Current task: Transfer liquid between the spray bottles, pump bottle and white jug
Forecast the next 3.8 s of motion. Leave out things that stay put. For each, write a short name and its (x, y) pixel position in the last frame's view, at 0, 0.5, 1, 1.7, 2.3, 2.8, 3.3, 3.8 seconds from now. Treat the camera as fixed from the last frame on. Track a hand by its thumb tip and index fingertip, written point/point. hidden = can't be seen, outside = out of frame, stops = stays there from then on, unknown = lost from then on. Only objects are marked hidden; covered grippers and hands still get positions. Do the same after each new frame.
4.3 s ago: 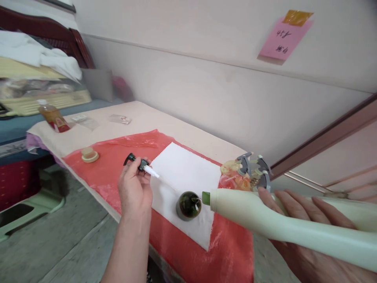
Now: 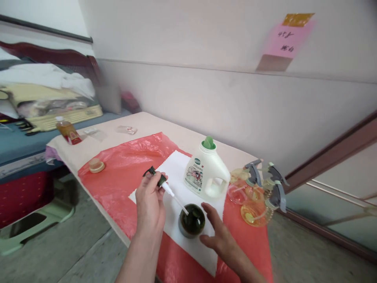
green pump bottle: (191, 221) (193, 220) (218, 223) (222, 224) (234, 238) (224, 223) (217, 213) (219, 215)
black pump head with tube: (160, 179) (185, 180) (207, 192) (207, 189) (215, 190) (199, 185) (191, 181) (196, 179)
left hand: (160, 172)/(157, 173) (192, 180)/(187, 176) (209, 187)/(207, 186) (219, 194)/(209, 188) (230, 202)/(215, 187) (216, 194)/(199, 180) (195, 181)/(195, 179) (196, 180)/(198, 176)
right hand: (204, 236)/(203, 205) (192, 235)/(199, 203) (210, 232)/(218, 203) (214, 232)/(220, 201) (245, 228)/(220, 203) (251, 211)/(230, 203) (220, 237)/(225, 203) (236, 220)/(217, 203)

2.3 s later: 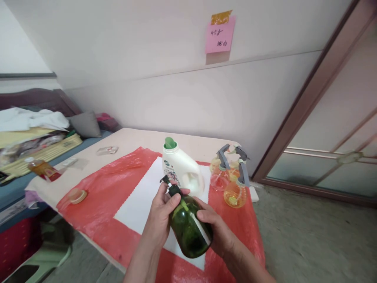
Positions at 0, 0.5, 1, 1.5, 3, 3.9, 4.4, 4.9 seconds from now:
green pump bottle: (190, 226) (186, 215) (178, 208) (180, 208) (179, 211) stops
black pump head with tube: (171, 186) (159, 186) (150, 185) (154, 182) (150, 184) (150, 184) (151, 184) (154, 185)
left hand: (181, 193)/(175, 184) (173, 190)/(162, 182) (152, 184)/(157, 182) (151, 183)/(159, 178) (156, 185)/(162, 182) (154, 184)/(160, 182) (157, 186)/(161, 184) (159, 186)/(162, 184)
right hand: (198, 213)/(183, 197) (207, 196)/(194, 194) (180, 229)/(191, 195) (194, 208)/(184, 198) (198, 203)/(178, 207) (197, 203)/(181, 201) (199, 200)/(174, 209) (200, 201)/(177, 209)

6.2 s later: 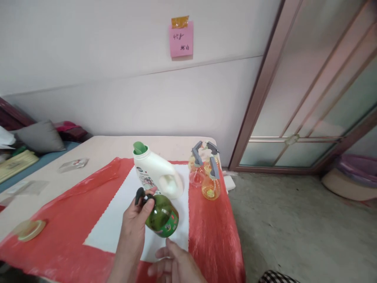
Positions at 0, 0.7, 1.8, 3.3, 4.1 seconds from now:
white detergent jug: (156, 173) (156, 173) (156, 173) (139, 227) (134, 192)
green pump bottle: (161, 215) (197, 197) (192, 199) stops
black pump head with tube: (142, 197) (195, 184) (196, 188) stops
left hand: (153, 198)/(153, 191) (197, 192)/(191, 184) (172, 238)/(174, 227) (123, 207)/(118, 185) (61, 204)/(68, 199)
right hand: (170, 235)/(157, 252) (178, 235)/(174, 238) (149, 264)/(155, 264) (154, 224)/(162, 214) (145, 187)/(149, 183)

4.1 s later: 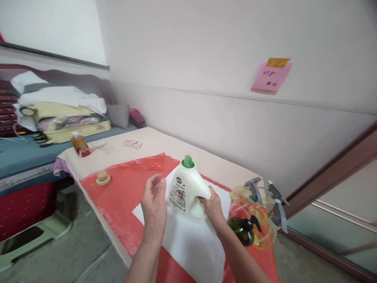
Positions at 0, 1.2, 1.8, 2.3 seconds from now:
green pump bottle: (240, 231) (240, 231) (243, 234) (223, 265)
black pump head with tube: (253, 223) (253, 223) (248, 218) (226, 233)
left hand: (163, 179)/(161, 176) (222, 235)/(224, 233) (227, 243)/(226, 228) (236, 242)/(236, 245)
right hand: (198, 194)/(201, 192) (241, 249)/(243, 258) (262, 228)/(258, 216) (276, 257)/(250, 229)

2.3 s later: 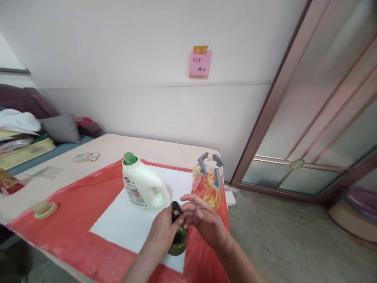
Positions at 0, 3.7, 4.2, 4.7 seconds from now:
green pump bottle: (177, 238) (197, 221) (199, 216) outside
black pump head with tube: (177, 210) (196, 201) (197, 200) (174, 262)
left hand: (181, 215)/(182, 217) outside/(175, 256) (201, 201)/(194, 195) (186, 257)/(181, 240)

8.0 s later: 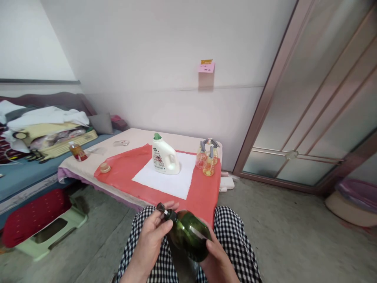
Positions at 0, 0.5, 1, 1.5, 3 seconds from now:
green pump bottle: (190, 235) (188, 233) (185, 241) (187, 237) (187, 237)
left hand: (172, 218)/(172, 204) (171, 213)/(168, 205) (171, 217)/(169, 205) (171, 212)/(168, 204) (168, 211)/(166, 206)
right hand: (207, 240)/(199, 219) (200, 255)/(201, 219) (200, 230)/(179, 233) (203, 252)/(192, 220) (202, 249)/(195, 223)

